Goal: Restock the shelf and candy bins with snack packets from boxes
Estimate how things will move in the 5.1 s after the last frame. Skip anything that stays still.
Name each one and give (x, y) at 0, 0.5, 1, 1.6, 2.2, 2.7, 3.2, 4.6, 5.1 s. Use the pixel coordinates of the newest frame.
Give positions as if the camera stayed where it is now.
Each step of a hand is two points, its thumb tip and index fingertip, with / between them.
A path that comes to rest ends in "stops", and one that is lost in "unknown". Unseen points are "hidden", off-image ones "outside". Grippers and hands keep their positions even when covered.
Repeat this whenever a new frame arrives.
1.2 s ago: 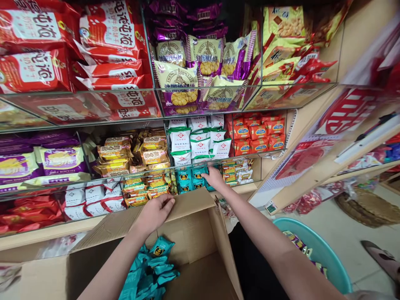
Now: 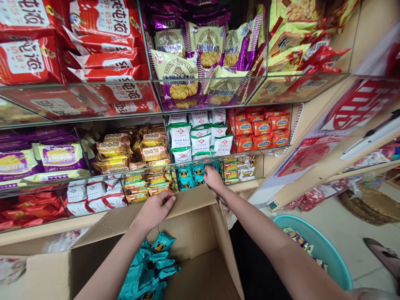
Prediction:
open cardboard box: (157, 252) (157, 253) (158, 251) (160, 241) (152, 242) stops
teal snack packet: hidden hidden hidden hidden hidden hidden hidden (194, 244) (211, 253)
left hand: (175, 197)/(177, 198) (175, 197)/(177, 198) (175, 197)/(176, 198) (175, 197)/(175, 196) (159, 264)/(163, 244) (145, 284)/(150, 273) unknown
right hand: (207, 174)/(204, 171) (205, 174)/(206, 173) (207, 171)/(207, 170) (233, 213)/(232, 214) (227, 219)/(227, 216) (228, 221)/(227, 218) (227, 218)/(227, 218) (213, 237)/(209, 251) (218, 247)/(214, 236)

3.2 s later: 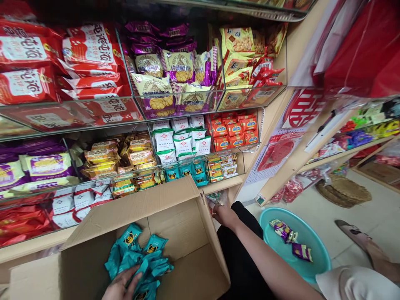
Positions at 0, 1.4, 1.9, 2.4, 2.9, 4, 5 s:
open cardboard box: (144, 247) (144, 247) (144, 247) (146, 237) (142, 243) (141, 256) (141, 261)
teal snack packet: hidden (180, 234) (195, 238) (225, 194) (202, 176) stops
right hand: (214, 213)/(214, 213) (196, 223)/(193, 238) (198, 229)/(197, 223) (232, 194)/(230, 190) (206, 176)/(207, 174) (204, 179)/(199, 173) (160, 292)/(160, 268)

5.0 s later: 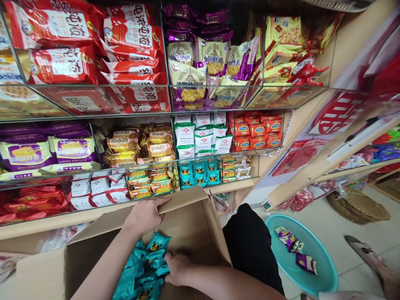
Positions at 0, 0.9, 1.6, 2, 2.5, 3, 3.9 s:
teal snack packet: (162, 268) hidden (198, 169) (199, 169) hidden hidden hidden
left hand: (162, 211)/(170, 197) (157, 213)/(169, 197) (156, 214)/(169, 197) (156, 214)/(169, 198) (157, 214)/(169, 197) (156, 214)/(169, 197) (169, 202)/(170, 193)

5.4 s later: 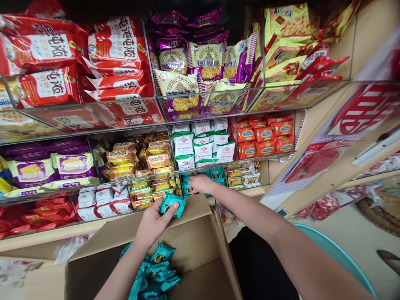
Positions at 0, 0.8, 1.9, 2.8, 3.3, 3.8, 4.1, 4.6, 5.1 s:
open cardboard box: (156, 258) (156, 258) (156, 258) (156, 258) (156, 258) (156, 258) (156, 252) (160, 262) (159, 267)
teal snack packet: (173, 204) (197, 185) hidden (200, 222) (209, 238) (219, 231) (236, 210) (203, 182) (191, 179)
left hand: (177, 205)/(174, 206) (191, 191)/(197, 180) unknown
right hand: (194, 194)/(193, 186) (204, 182)/(203, 183) (207, 182)/(207, 182) (203, 204)/(205, 216) (224, 227)/(222, 231) (234, 222)/(229, 216) (248, 205)/(246, 202) (204, 182)/(205, 175) (192, 181)/(193, 174)

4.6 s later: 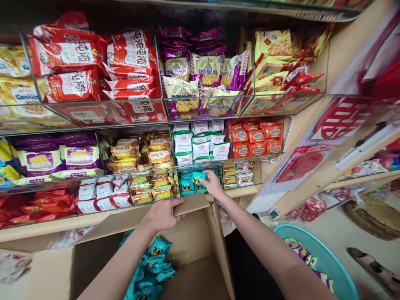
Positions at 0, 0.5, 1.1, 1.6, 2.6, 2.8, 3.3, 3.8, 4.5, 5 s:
open cardboard box: (156, 254) (155, 259) (155, 263) (155, 260) (156, 241) (156, 241) (156, 241) (156, 241) (156, 241) (155, 265)
teal snack packet: (199, 179) (188, 177) (187, 179) (187, 177) hidden hidden hidden hidden hidden hidden
left hand: (181, 217)/(185, 200) (180, 216)/(185, 200) (180, 217)/(186, 200) (187, 208)/(186, 201) (190, 180)/(192, 178) (189, 179)/(191, 178) (188, 179)/(191, 178) (190, 177)/(199, 171) (182, 207)/(185, 188) (154, 224)/(165, 209)
right hand: (200, 180)/(202, 173) (189, 179)/(191, 173) (192, 175)/(191, 174) (192, 176)/(193, 175) (204, 172)/(203, 167) (207, 170)/(205, 168) (205, 170)/(201, 170) (208, 172)/(204, 170) (224, 187)/(221, 186) (214, 193)/(210, 192)

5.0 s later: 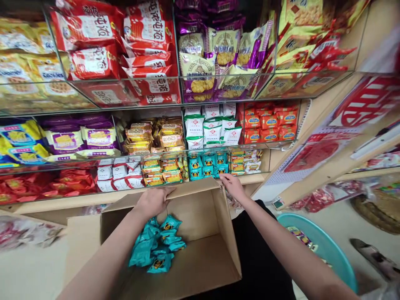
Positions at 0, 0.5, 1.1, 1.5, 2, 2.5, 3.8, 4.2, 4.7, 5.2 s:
open cardboard box: (168, 235) (170, 220) (192, 203) (192, 203) (192, 203) (192, 203) (162, 236) (161, 231) (164, 231) (163, 224)
left hand: (166, 201)/(176, 188) (200, 166)/(204, 165) (220, 162)/(213, 162) (217, 161)/(212, 161) (217, 161)/(212, 161) (217, 162)/(212, 162) (179, 199)/(177, 184) (176, 199)/(178, 184) (176, 199)/(177, 184) (173, 199)/(177, 183)
right hand: (221, 176)/(218, 176) (222, 171)/(217, 164) (224, 169)/(219, 163) (224, 168)/(221, 160) (224, 167)/(219, 161) (223, 167)/(217, 160) (199, 168)/(195, 165) (192, 166)/(193, 159) (194, 166)/(190, 159) (199, 166)/(197, 164)

